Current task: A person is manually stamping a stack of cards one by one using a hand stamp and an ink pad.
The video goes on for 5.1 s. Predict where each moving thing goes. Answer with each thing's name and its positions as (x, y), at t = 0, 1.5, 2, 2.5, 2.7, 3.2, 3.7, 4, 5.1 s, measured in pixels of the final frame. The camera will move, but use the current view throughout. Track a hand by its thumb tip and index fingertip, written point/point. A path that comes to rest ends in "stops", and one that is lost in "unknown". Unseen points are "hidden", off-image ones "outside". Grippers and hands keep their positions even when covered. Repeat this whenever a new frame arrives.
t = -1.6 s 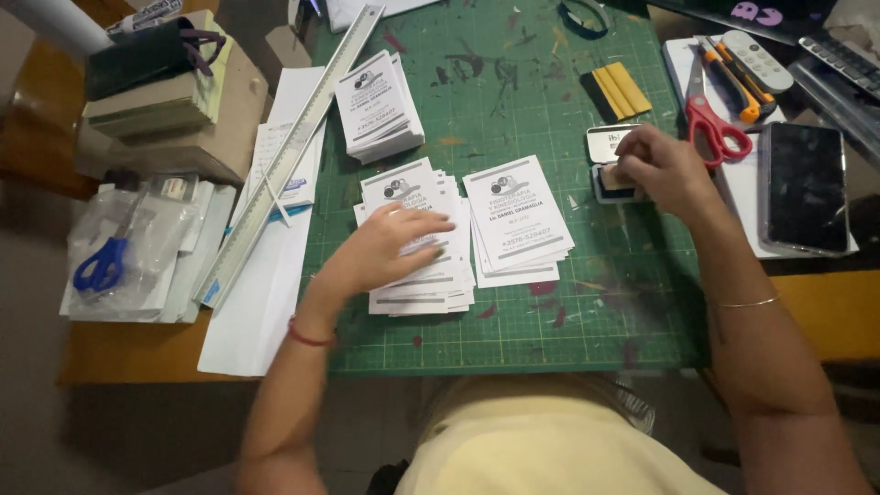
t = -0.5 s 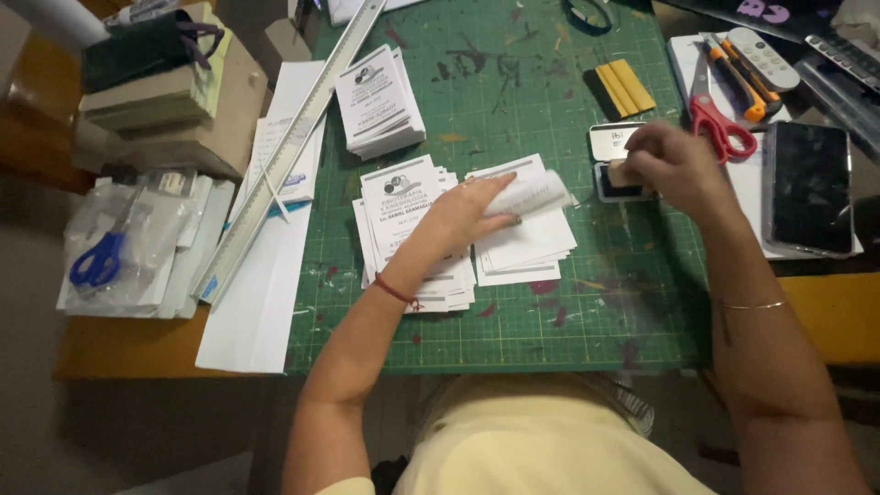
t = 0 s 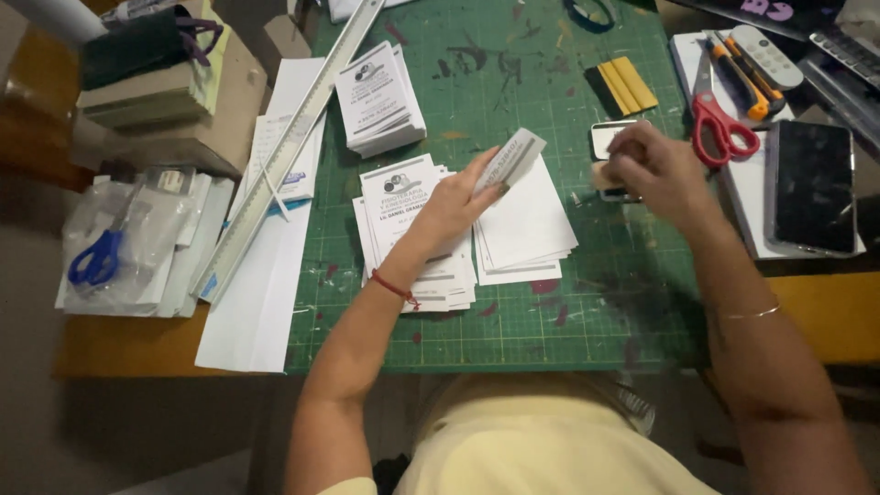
small wooden hand stamp: (606, 175) (636, 143) (624, 152) (624, 155) (623, 154) (627, 151) (628, 151) (626, 153) (620, 175)
folded white printed card: (523, 199) (444, 180) (419, 251) (428, 258) (428, 260) (420, 264) (423, 276) stops
left hand: (501, 194)/(501, 148) (408, 160)/(401, 108) (419, 255)/(425, 207) (472, 202)/(435, 147) (470, 201)/(447, 152) (470, 204)/(446, 155) (488, 206)/(462, 151) (613, 419)/(700, 329) (513, 268)/(517, 202)
right hand: (615, 164)/(606, 150) (668, 124)/(668, 117) (648, 131)/(648, 124) (645, 134)/(645, 126) (646, 135)/(643, 127) (648, 133)/(646, 126) (650, 134)/(645, 124) (647, 135)/(644, 126) (630, 164)/(621, 154)

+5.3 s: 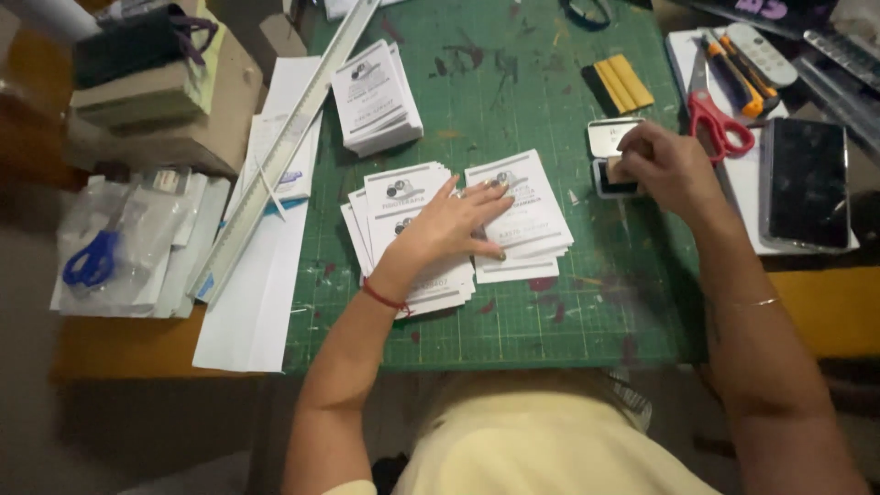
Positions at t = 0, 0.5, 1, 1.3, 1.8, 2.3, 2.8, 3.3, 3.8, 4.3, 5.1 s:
small wooden hand stamp: (619, 169) (619, 169) (534, 230) (519, 234) (647, 160) (633, 157) (625, 160) (625, 173) (623, 170) (621, 170) (514, 239)
folded white printed card: (518, 206) (519, 210) (512, 205) (510, 206) (518, 192) (401, 213) (418, 242) (411, 236) stops
left hand: (508, 261)/(514, 201) (490, 204)/(503, 185) (480, 187)/(490, 179) (481, 187)/(492, 179) (467, 165)/(477, 148) (352, 191)/(356, 161) (374, 235)/(405, 204) (518, 254)/(516, 189) (514, 257)/(517, 191) (490, 195)/(505, 173) (487, 187)/(495, 176)
right hand: (627, 158)/(621, 148) (627, 160)/(623, 145) (542, 225)/(528, 211) (524, 225)/(516, 211) (680, 139)/(683, 138) (663, 136)/(660, 133) (644, 142)/(636, 138) (636, 158)/(625, 147) (631, 153)/(628, 148) (630, 153)/(626, 149) (521, 230)/(511, 218)

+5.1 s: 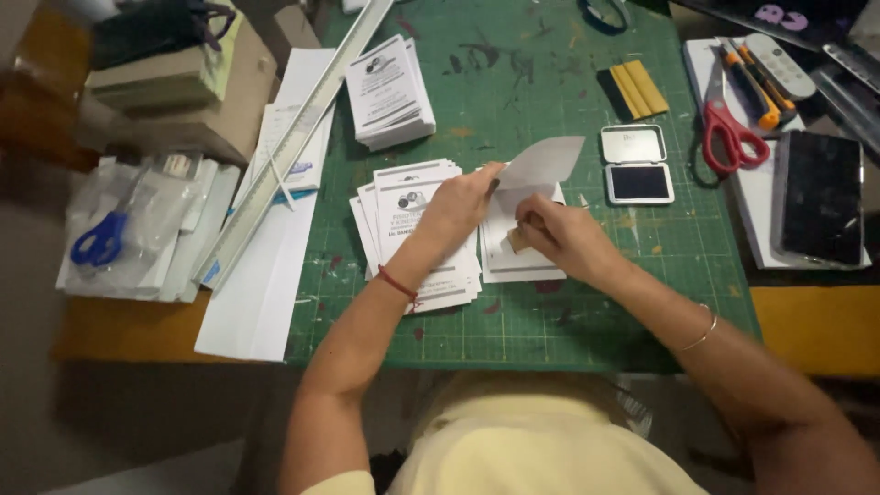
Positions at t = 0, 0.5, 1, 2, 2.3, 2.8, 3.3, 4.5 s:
small wooden hand stamp: (521, 238) (656, 152) (626, 166) (629, 171) stops
folded white printed card: (529, 190) (535, 183) (415, 236) (410, 217) stops
left hand: (496, 185)/(505, 174) (462, 154)/(484, 137) (380, 222)/(388, 191) (504, 255)/(506, 192) (508, 263)/(511, 194) (506, 244)/(510, 197) (486, 214)/(506, 195) (495, 212)/(510, 202)
right hand: (528, 229)/(519, 217) (695, 129)/(692, 122) (651, 141)/(649, 135) (639, 156)/(639, 152) (637, 159)/(636, 152) (634, 159)/(636, 152) (634, 163)/(632, 154) (644, 162)/(637, 146)

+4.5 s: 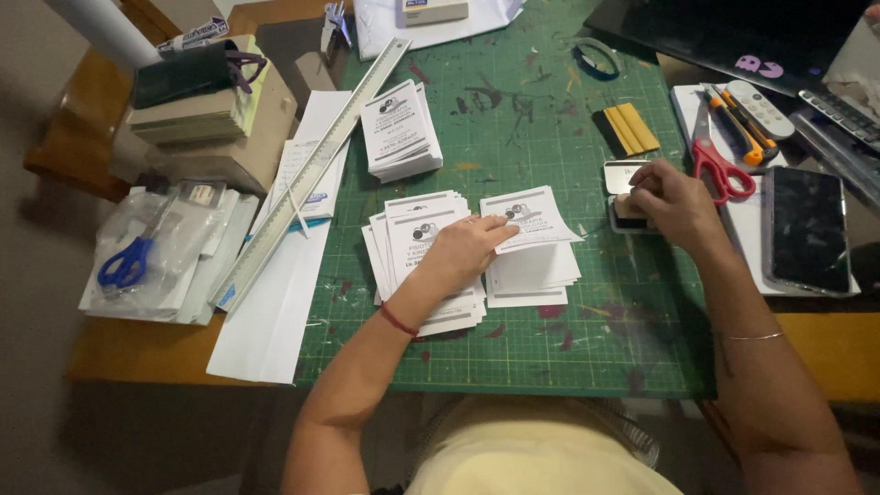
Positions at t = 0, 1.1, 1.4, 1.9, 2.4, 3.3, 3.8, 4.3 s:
right hand: (639, 196)/(632, 182) (621, 196)/(622, 180) (631, 194)/(631, 180) (642, 185)/(639, 175) (618, 198)/(614, 187) (629, 191)/(629, 181) stops

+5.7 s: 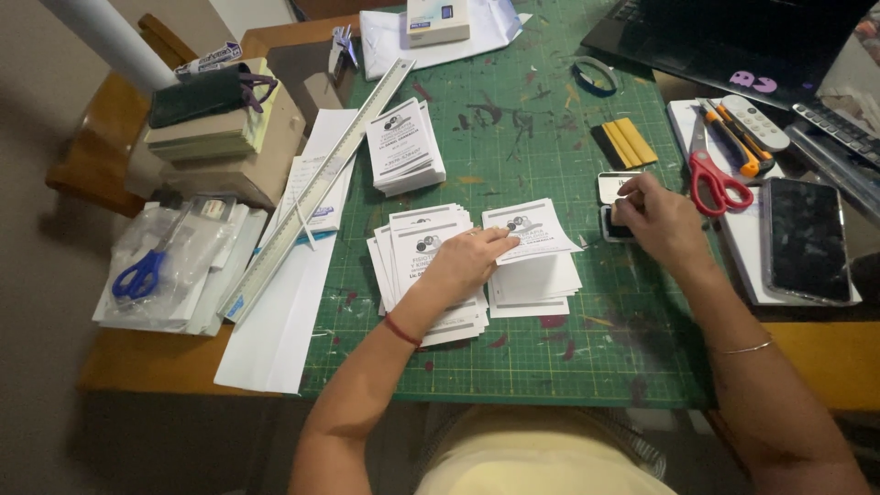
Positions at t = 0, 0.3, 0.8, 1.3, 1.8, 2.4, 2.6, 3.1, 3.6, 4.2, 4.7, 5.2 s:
small wooden hand stamp: (620, 213) (622, 214) (622, 214) (623, 214) (619, 214) (623, 215) (627, 215) (627, 216) (627, 216) (568, 246) (527, 276) (526, 272)
right hand: (622, 206)/(622, 192) (627, 206)/(628, 193) (627, 207)/(625, 193) (632, 203)/(627, 190) (628, 194)/(623, 186) (629, 199)/(629, 189) (633, 199)/(630, 189) (636, 201)/(634, 189) (636, 200)/(634, 189) (587, 235)/(577, 221) (527, 265)/(525, 253) (530, 265)/(523, 252)

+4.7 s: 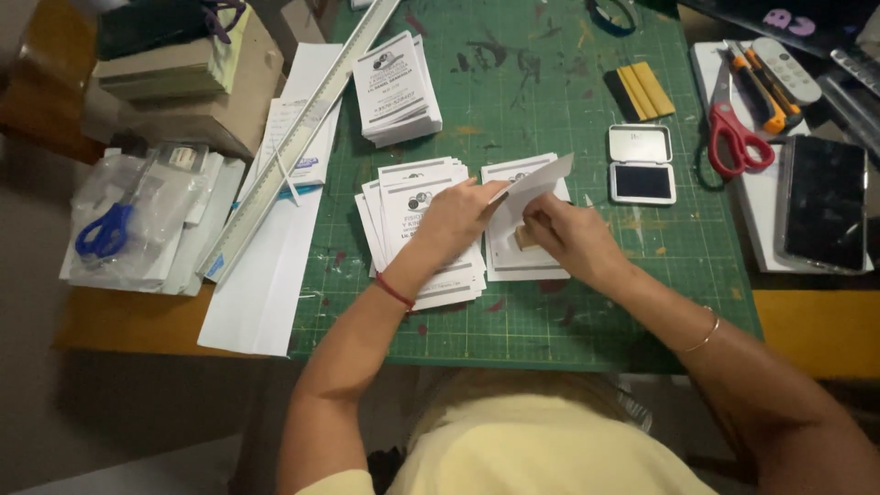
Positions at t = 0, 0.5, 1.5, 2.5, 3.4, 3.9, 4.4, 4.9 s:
small wooden hand stamp: (528, 235) (528, 231) (624, 169) (632, 179) stops
folded white printed card: (523, 203) (525, 202) (415, 226) (428, 217) stops
left hand: (506, 198)/(509, 190) (508, 195)/(509, 187) (379, 222)/(402, 193) (534, 249)/(537, 207) (524, 248)/(535, 200) (572, 263)/(593, 215) (635, 434)/(726, 366) (540, 259)/(544, 185)
right hand: (529, 224)/(528, 211) (532, 224)/(526, 210) (644, 145)/(636, 141) (645, 163)/(638, 153) (649, 160)/(638, 148) (644, 165)/(639, 150) (647, 160)/(643, 154) (647, 160)/(640, 147)

